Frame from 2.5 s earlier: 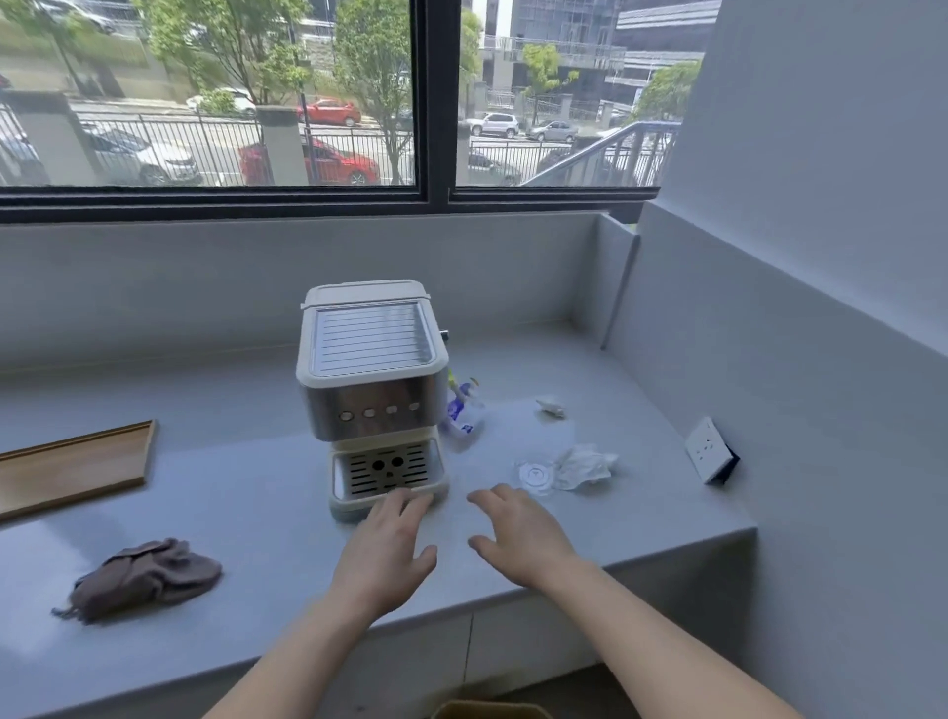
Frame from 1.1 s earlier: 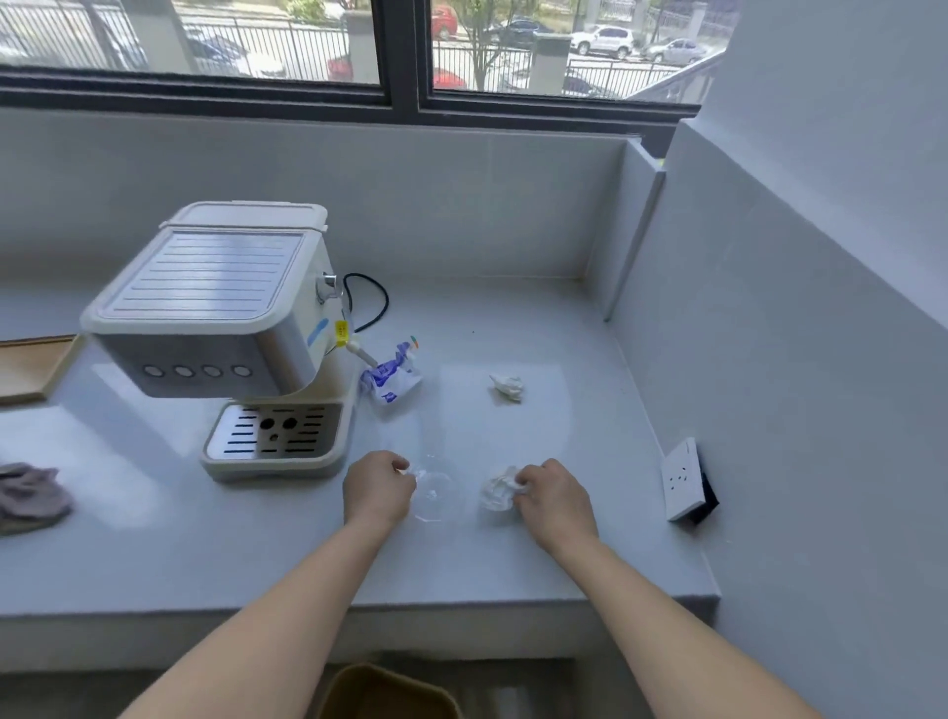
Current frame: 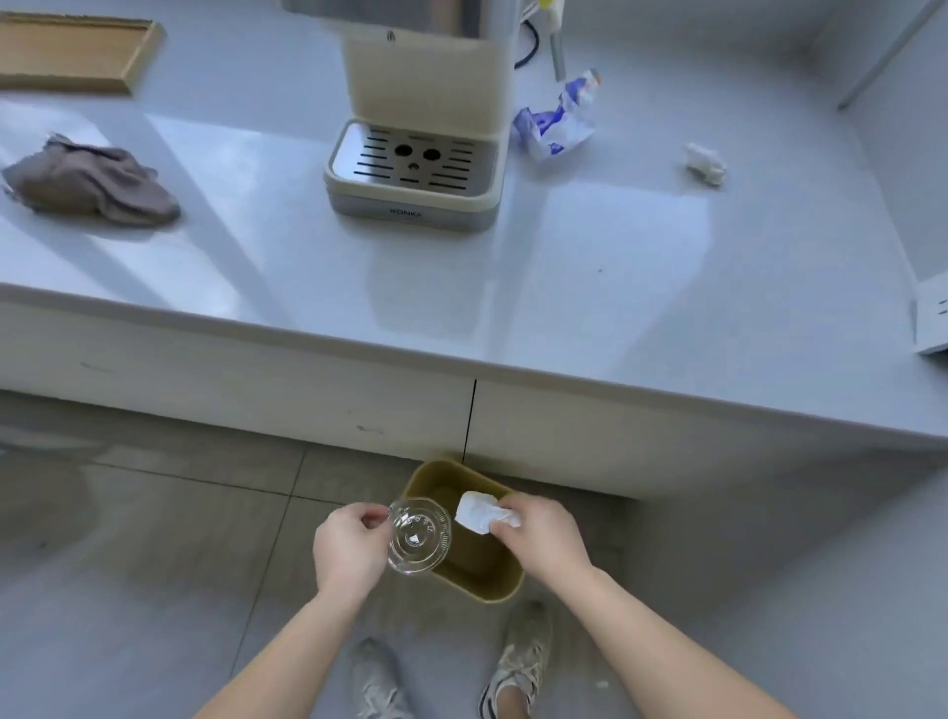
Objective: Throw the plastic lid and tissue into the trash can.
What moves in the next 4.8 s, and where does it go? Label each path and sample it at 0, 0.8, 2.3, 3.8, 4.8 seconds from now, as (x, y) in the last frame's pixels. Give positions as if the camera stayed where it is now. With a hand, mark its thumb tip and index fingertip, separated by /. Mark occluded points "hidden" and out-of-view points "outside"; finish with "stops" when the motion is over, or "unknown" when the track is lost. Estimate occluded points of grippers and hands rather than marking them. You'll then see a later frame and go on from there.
clear plastic lid: (418, 535) (468, 545) stops
large crumpled white tissue: (481, 513) (493, 541) stops
blue and white plastic wrapper: (557, 122) (557, 122) (557, 122) (592, 142) (466, 256)
small white tissue wad: (704, 165) (704, 165) (704, 165) (667, 200) (579, 310)
left hand: (391, 521)/(397, 519) (415, 517)/(414, 498) (514, 267)/(513, 248) (573, 185)/(582, 172) (407, 301)/(408, 304)
right hand: (495, 516)/(494, 519) (492, 527)/(490, 519) (644, 271)/(636, 249) (698, 177)/(679, 184) (599, 294)/(585, 306)

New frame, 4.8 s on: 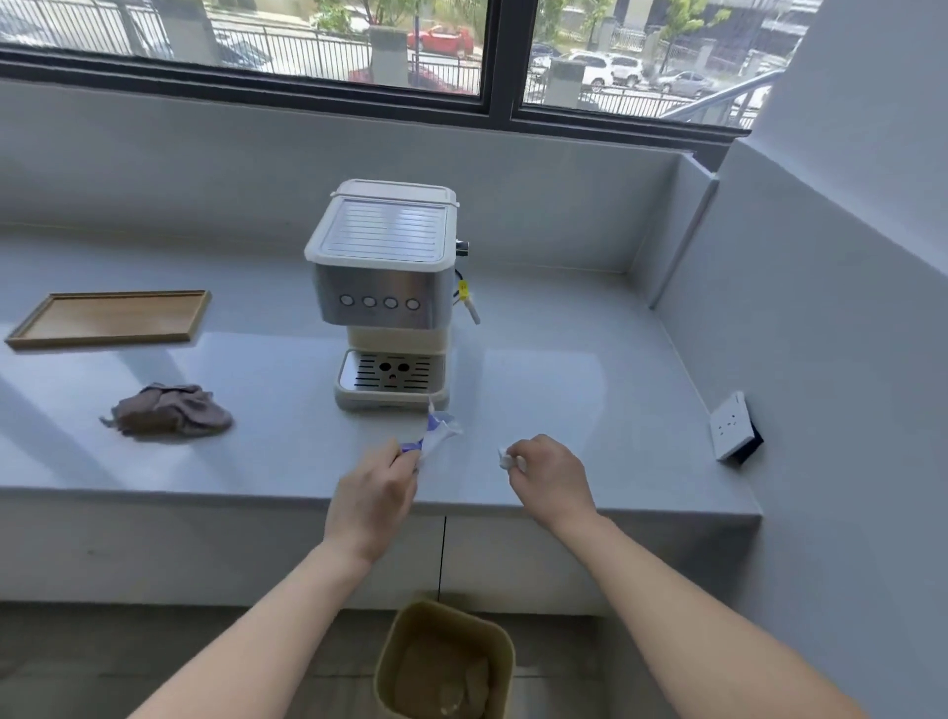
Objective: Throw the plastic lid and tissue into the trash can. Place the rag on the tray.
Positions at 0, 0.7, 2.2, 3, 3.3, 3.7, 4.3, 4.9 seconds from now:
blue and white plastic wrapper: (432, 434) (410, 592) (413, 674) (413, 674) (413, 674) hidden hidden hidden
small white tissue wad: (508, 460) (473, 589) (453, 665) (453, 665) hidden hidden hidden hidden
gray-brown rag: (169, 412) (169, 412) (169, 412) (169, 412) (169, 412) (169, 412) (186, 417) (194, 424)
left hand: (404, 473)/(405, 475) (397, 633)/(392, 655) (395, 664)/(392, 645) (237, 618)/(219, 576) (108, 584)/(95, 539) (5, 526)/outside (112, 413)/(109, 382) (128, 407)/(109, 401)
right hand: (513, 454)/(508, 460) (481, 592)/(475, 588) (464, 644)/(461, 631) (353, 571)/(354, 536) (249, 539)/(261, 508) (147, 483)/(161, 452) (192, 430)/(162, 374) (183, 406)/(179, 401)

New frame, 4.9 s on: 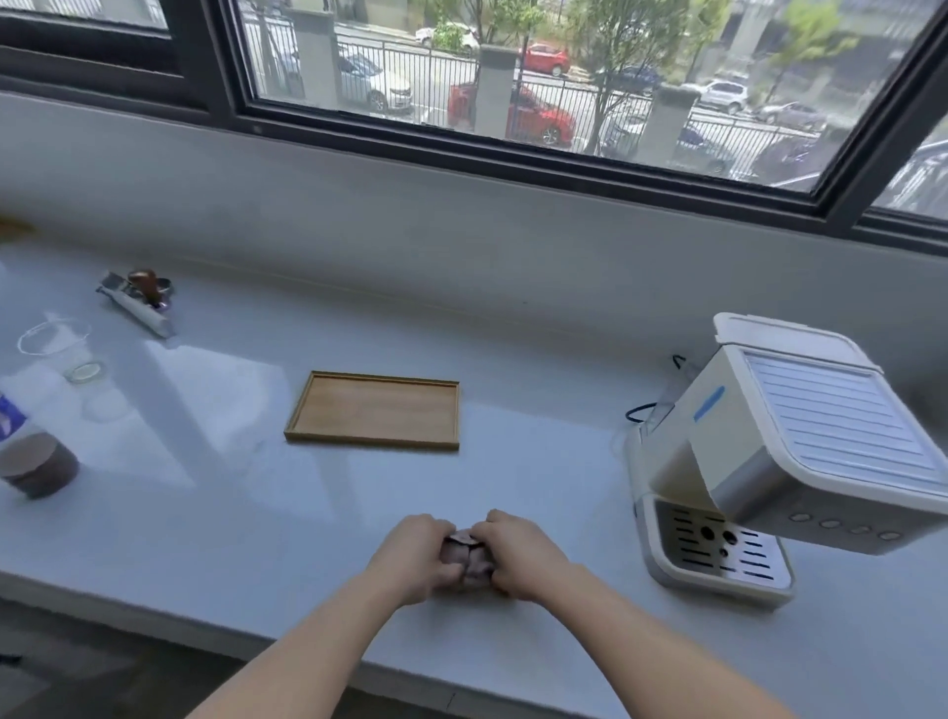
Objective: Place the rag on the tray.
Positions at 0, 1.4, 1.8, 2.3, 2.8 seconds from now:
gray-brown rag: (467, 557) (383, 402) (380, 404) (390, 414) (390, 417)
left hand: (450, 565)/(437, 561) (361, 382)/(372, 376) (357, 384)/(369, 376) (370, 395)/(382, 386) (373, 399)/(381, 382)
right hand: (494, 562)/(482, 550) (407, 405)/(402, 395) (400, 406)/(398, 392) (410, 413)/(405, 403) (403, 412)/(403, 399)

